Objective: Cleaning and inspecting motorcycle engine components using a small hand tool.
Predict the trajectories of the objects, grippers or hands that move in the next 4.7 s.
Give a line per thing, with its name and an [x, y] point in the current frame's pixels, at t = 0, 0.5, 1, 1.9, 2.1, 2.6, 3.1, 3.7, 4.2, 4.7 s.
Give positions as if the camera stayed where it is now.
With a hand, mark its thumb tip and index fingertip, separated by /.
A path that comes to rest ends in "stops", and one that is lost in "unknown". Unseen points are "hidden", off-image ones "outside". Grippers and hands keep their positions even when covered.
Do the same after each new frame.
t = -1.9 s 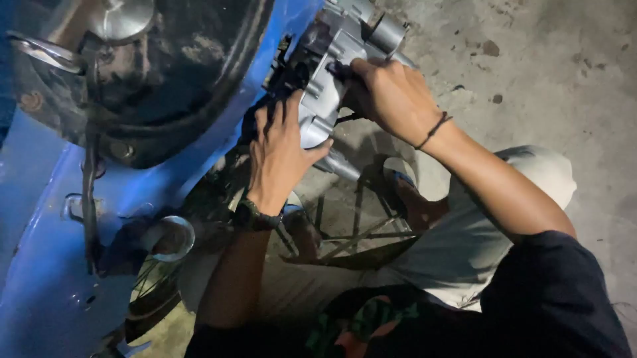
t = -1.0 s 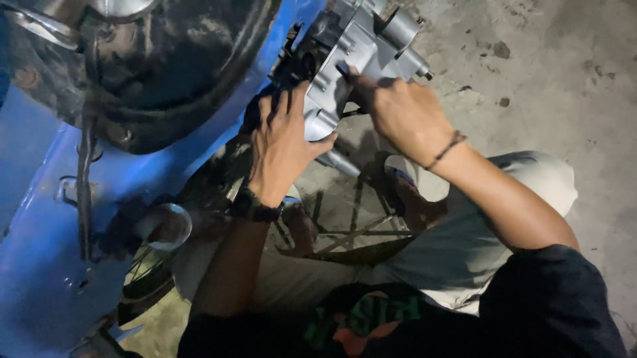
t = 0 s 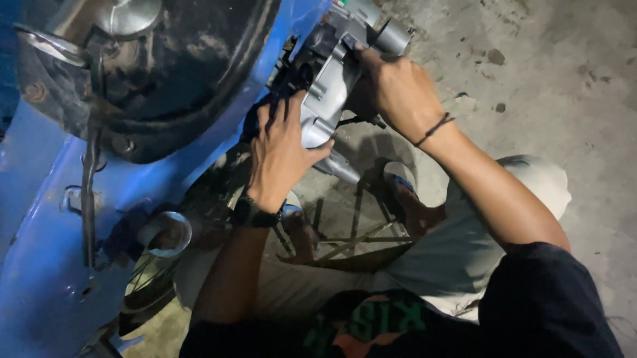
small blue-handled wire brush: [356, 49] [354, 43] [368, 71] [376, 65] [365, 102] [364, 128] [360, 98] [364, 91] [357, 66] [376, 48]
left hand: [325, 145]/[302, 94] [326, 141]/[301, 91] [327, 141]/[307, 87] [321, 141]/[281, 95] [324, 135]/[293, 98] [349, 143]/[342, 125] [339, 107]/[332, 96] [338, 107]/[330, 99] [337, 110]/[311, 64] [326, 122]/[295, 72]
right hand: [375, 78]/[362, 46] [376, 74]/[363, 36] [395, 98]/[375, 67] [403, 89]/[381, 63] [410, 137]/[386, 99] [372, 134]/[374, 129] [380, 99]/[392, 89] [387, 84]/[408, 78] [385, 57]/[408, 53] [394, 45]/[421, 33]

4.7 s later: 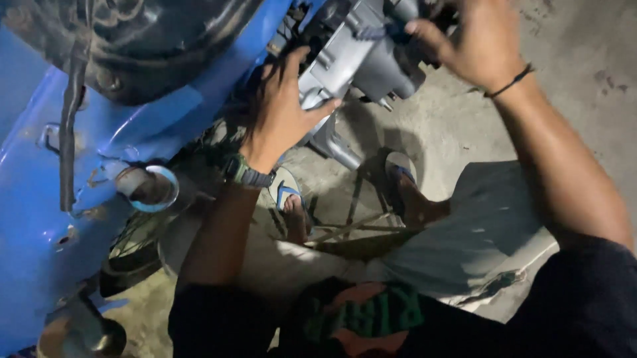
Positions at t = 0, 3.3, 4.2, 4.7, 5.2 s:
small blue-handled wire brush: [390, 31] [363, 79] [388, 49] [375, 71] [372, 74]
right hand: [409, 28]/[437, 18] [386, 93]/[395, 88] [409, 84]/[407, 74] [395, 104]/[385, 89] [399, 106]/[388, 88]

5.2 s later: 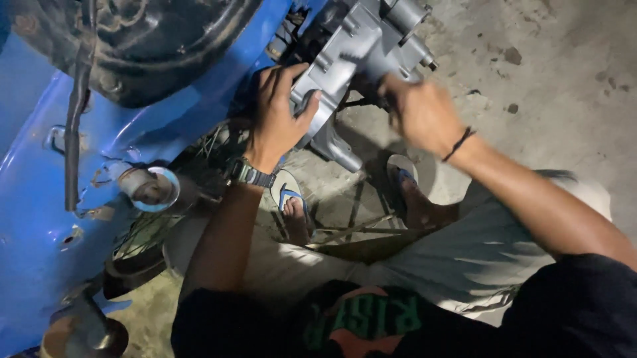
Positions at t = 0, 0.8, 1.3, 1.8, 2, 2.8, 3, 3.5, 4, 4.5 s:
small blue-handled wire brush: [373, 72] [354, 86] [381, 51] [356, 90] [373, 57] [364, 67] [363, 65] [367, 47] [371, 56] [365, 58]
right hand: [401, 103]/[390, 85] [385, 108]/[381, 97] [404, 86]/[399, 75] [380, 105]/[376, 103] [405, 92]/[396, 75] [385, 73]/[374, 91] [385, 67]/[378, 79] [408, 70]/[382, 36] [409, 77]/[386, 43] [389, 69]/[385, 53]

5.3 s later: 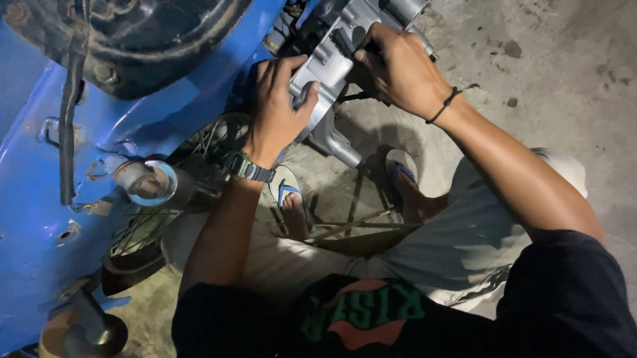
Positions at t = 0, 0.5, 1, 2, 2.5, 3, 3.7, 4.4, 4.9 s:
small blue-handled wire brush: [348, 50] [358, 39] [350, 65] [371, 34] [341, 78] [347, 62] [335, 80] [357, 51] [338, 77]
right hand: [364, 54]/[371, 53] [368, 46]/[378, 46] [361, 68]/[365, 72] [377, 53]/[383, 46] [353, 80]/[358, 75] [358, 72]/[363, 66] [352, 83]/[352, 81] [366, 61]/[366, 53] [354, 82]/[355, 77]

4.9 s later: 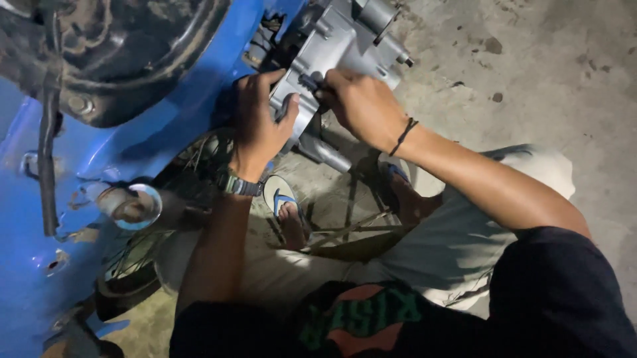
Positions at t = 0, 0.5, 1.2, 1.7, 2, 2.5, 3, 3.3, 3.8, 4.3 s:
small blue-handled wire brush: [317, 87] [327, 65] [318, 77] [333, 54] [321, 76] [337, 49] [323, 77] [331, 53] [319, 75] [346, 41]
right hand: [333, 91]/[334, 85] [335, 74]/[343, 74] [340, 86]/[336, 78] [350, 69]/[346, 61] [341, 78]/[337, 70] [351, 63]/[351, 52] [337, 80]/[335, 76] [342, 70]/[346, 58] [341, 83]/[341, 73] [350, 56]/[357, 53]

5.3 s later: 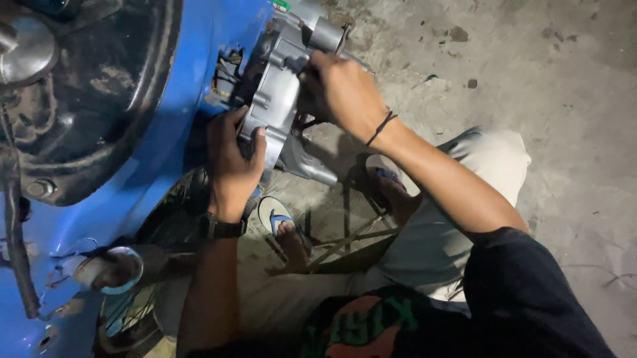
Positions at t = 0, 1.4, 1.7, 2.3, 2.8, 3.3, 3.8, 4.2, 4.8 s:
small blue-handled wire brush: [299, 68] [305, 70] [303, 69] [289, 100] [301, 72] [286, 96] [305, 70] [288, 104] [308, 75]
left hand: [261, 129]/[248, 110] [287, 147]/[248, 108] [286, 150]/[251, 110] [282, 150]/[250, 110] [284, 153]/[249, 111] [285, 152]/[248, 109] [286, 150]/[250, 108] [288, 154]/[251, 109] [290, 148]/[253, 108]
right hand: [313, 78]/[310, 74] [309, 87]/[317, 82] [314, 83]/[312, 84] [301, 106]/[296, 103] [309, 89]/[316, 80] [300, 103]/[306, 100] [312, 84]/[319, 81] [301, 111]/[307, 104] [323, 85]/[320, 82]

